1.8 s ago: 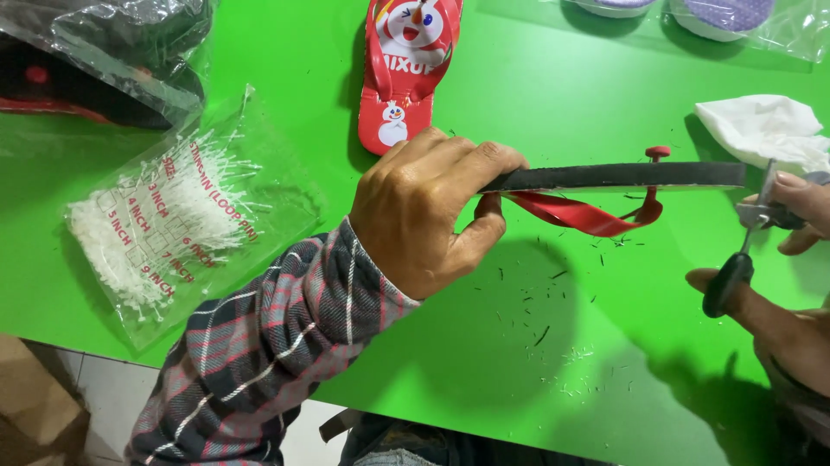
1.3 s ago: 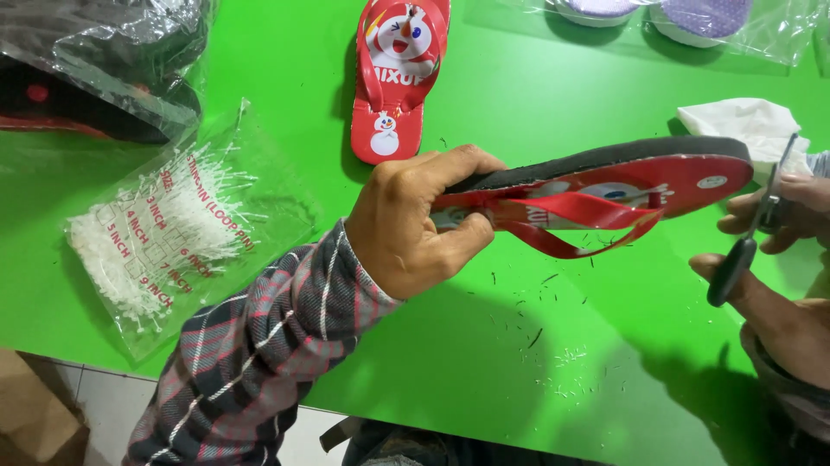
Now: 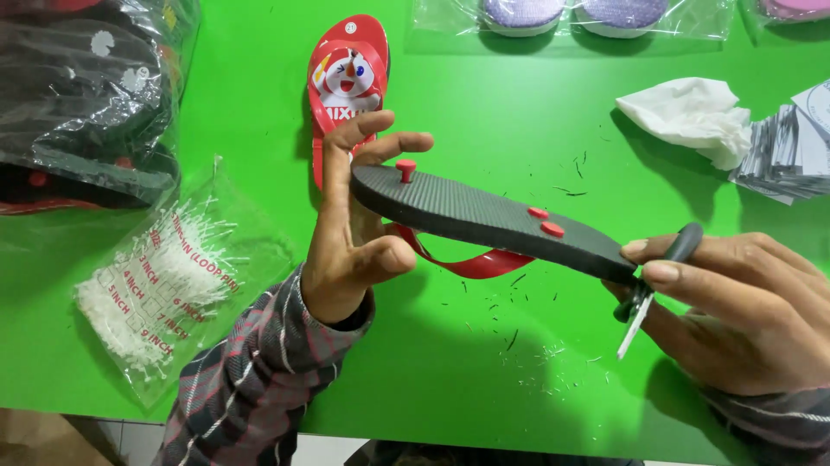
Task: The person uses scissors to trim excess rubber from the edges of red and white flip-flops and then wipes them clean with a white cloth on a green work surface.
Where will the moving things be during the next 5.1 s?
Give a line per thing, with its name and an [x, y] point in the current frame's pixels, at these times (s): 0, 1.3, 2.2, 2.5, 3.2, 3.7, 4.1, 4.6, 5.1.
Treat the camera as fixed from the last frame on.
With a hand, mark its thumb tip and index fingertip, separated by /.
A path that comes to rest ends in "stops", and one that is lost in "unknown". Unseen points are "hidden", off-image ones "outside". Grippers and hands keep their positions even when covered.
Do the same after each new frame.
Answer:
red flip-flop with black sole: [493, 223] [424, 199] [419, 202] [418, 202] [419, 205] [427, 215] [494, 348] [515, 224] [467, 200]
black-handled scissors: [648, 291] [608, 269] [596, 284] [595, 287] [594, 289] [592, 291] [609, 307] [668, 271] [626, 270]
left hand: [402, 253]/[385, 122] [386, 210]/[331, 124] [383, 219]/[329, 125] [383, 217]/[328, 125] [387, 243]/[334, 127] [395, 240]/[350, 129] [491, 272]/[503, 187] [383, 193]/[502, 208] [482, 257]/[485, 232]
right hand: [624, 278]/[658, 266] [603, 311]/[614, 253] [599, 309]/[598, 258] [610, 312]/[593, 256] [595, 318]/[592, 261] [589, 311]/[591, 263] [565, 363]/[605, 274] [617, 286]/[678, 234] [587, 324]/[617, 225]

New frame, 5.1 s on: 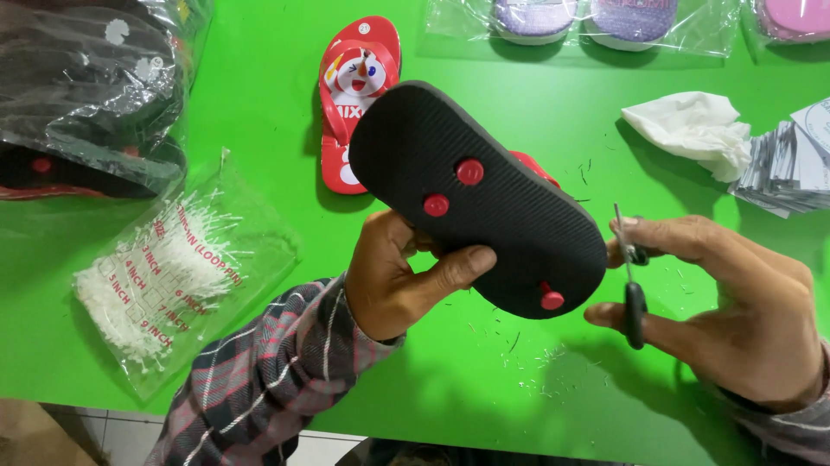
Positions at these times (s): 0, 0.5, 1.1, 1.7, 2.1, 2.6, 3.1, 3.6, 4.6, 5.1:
red flip-flop with black sole: [477, 201] [452, 189] [458, 194] [465, 201] [464, 200] [471, 206] [479, 210] [486, 217] stops
left hand: [491, 257]/[494, 233] [468, 248]/[468, 225] [474, 256]/[475, 228] [474, 259]/[484, 209] [475, 256]/[479, 223] [481, 261]/[486, 230] [484, 266]/[472, 267] [489, 272]/[483, 262] stops
right hand: [589, 327]/[623, 230] [595, 303]/[635, 246] [607, 307]/[644, 252] [604, 316]/[635, 258] [609, 311]/[636, 253] [603, 311]/[632, 253] [608, 314]/[629, 256] [595, 323]/[625, 254] [623, 312]/[633, 255] [605, 324]/[630, 250]

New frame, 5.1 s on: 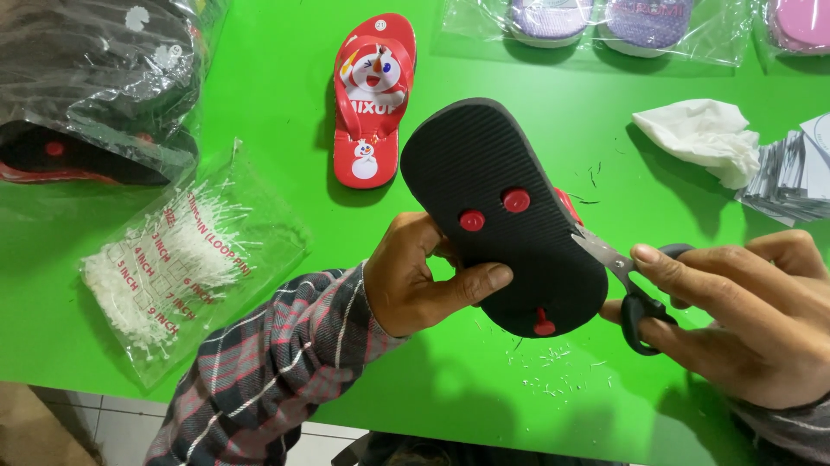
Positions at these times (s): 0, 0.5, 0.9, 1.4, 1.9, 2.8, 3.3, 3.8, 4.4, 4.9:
red flip-flop with black sole: [503, 217] [503, 215] [489, 197] [457, 143] [511, 190] [482, 215] [472, 221] [487, 232] [478, 222] [486, 195]
black-handled scissors: [629, 281] [628, 279] [639, 270] [607, 270] [616, 298] [632, 274] [609, 286] [610, 289] [607, 278] [604, 316]
left hand: [504, 271]/[496, 258] [500, 268]/[495, 255] [490, 241]/[495, 214] [464, 210]/[452, 131] [499, 241]/[509, 177] [462, 216]/[401, 146] [491, 253]/[417, 155] [497, 259]/[429, 167] [491, 257]/[414, 177] [463, 286]/[487, 297]
right hand: [613, 324]/[640, 251] [626, 315]/[642, 257] [612, 320]/[646, 247] [590, 298]/[620, 245] [590, 313]/[622, 278] [611, 308]/[644, 246] [601, 334]/[612, 263] [607, 329]/[612, 265] [614, 310]/[609, 252] [593, 365]/[582, 287]

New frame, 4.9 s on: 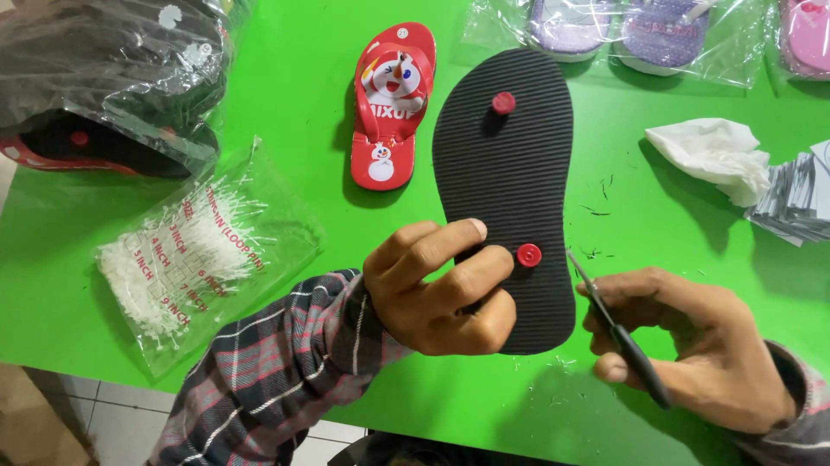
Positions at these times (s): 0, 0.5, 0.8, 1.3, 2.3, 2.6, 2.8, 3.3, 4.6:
red flip-flop with black sole: [506, 201] [501, 212] [521, 222] [492, 237] [464, 230] [461, 228] [458, 224] [462, 230] [464, 237]
black-handled scissors: [612, 326] [626, 290] [676, 281] [653, 295] [637, 291] [635, 294] [624, 297] [616, 301] [607, 299]
left hand: [480, 288]/[502, 300] [526, 320]/[541, 320] [569, 327]/[574, 260] [528, 224]/[543, 226] [484, 262]/[510, 204] [482, 261]/[508, 206] [465, 256]/[509, 206] [465, 267]/[511, 221] [467, 282]/[514, 235]
right hand: [600, 374]/[591, 296] [597, 342]/[603, 273] [626, 323]/[662, 263] [616, 338]/[657, 265] [621, 333]/[642, 268] [640, 336]/[640, 272] [623, 348]/[625, 273] [629, 337]/[617, 276] [603, 338]/[607, 273]

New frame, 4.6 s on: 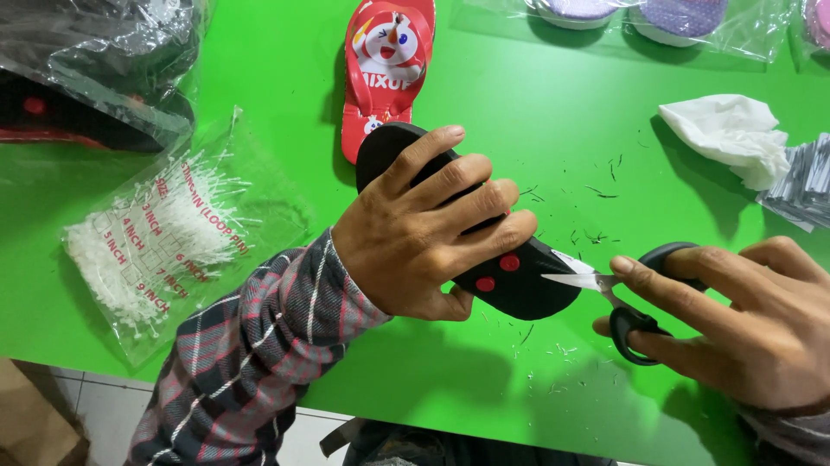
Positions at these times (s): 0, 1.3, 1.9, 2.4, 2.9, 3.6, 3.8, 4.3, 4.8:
red flip-flop with black sole: [467, 223] [468, 222] [470, 224] [471, 224] [473, 226] [489, 212] [454, 158] [447, 137] [457, 118]
black-handled scissors: [615, 289] [615, 297] [610, 296] [613, 295] [610, 293] [648, 257] [617, 270] [633, 241] [711, 248]
left hand: [469, 271]/[523, 222] [473, 268]/[522, 222] [473, 262]/[524, 227] [472, 267]/[525, 226] [473, 266]/[523, 231] [496, 250]/[505, 137] [465, 231]/[426, 91] [441, 202]/[415, 81] [497, 181]/[410, 109]
right hand: [608, 329]/[617, 262] [608, 333]/[621, 267] [598, 329]/[612, 266] [604, 330]/[616, 264] [590, 322]/[610, 259] [635, 289]/[653, 239] [605, 328]/[628, 238] [642, 288]/[650, 197] [715, 282]/[736, 240]

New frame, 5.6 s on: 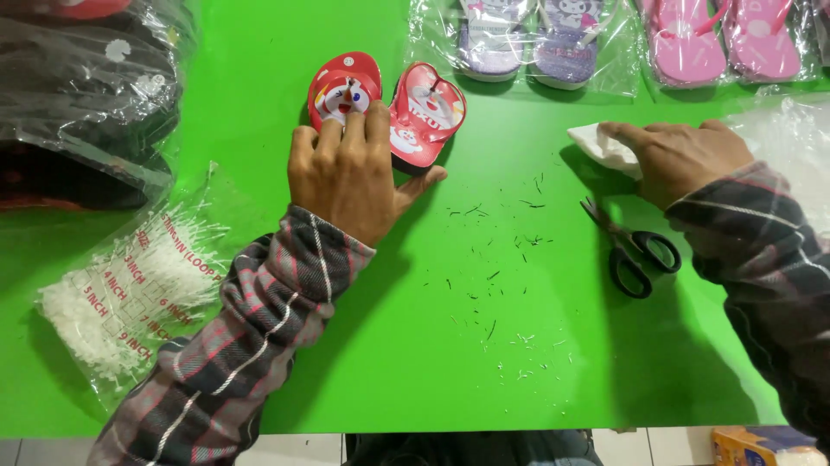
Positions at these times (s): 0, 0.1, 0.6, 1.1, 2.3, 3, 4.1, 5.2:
red flip-flop with black sole: [423, 116] [421, 116] [399, 101] [421, 124] [431, 141] [424, 143] [464, 195] [461, 194]
red flip-flop with black sole: [342, 104] [340, 104] [334, 93] [329, 124] [331, 128] [325, 141] stops
white cloth: [607, 148] [604, 143] [435, 137] [462, 318] [562, 111] [600, 230] [446, 258] [457, 266]
left hand: [452, 169]/[369, 116] [446, 170]/[366, 118] [410, 134]/[353, 108] [437, 189]/[383, 139] [438, 228]/[399, 175] [434, 196]/[425, 88] [446, 302]/[464, 158] [472, 269]/[469, 167]
right hand: [649, 166]/[605, 127] [630, 164]/[614, 131] [466, 140]/[437, 120] [517, 332]/[454, 321] [587, 114]/[567, 99] [627, 207]/[606, 204] [492, 285]/[457, 267] [496, 289]/[474, 274]

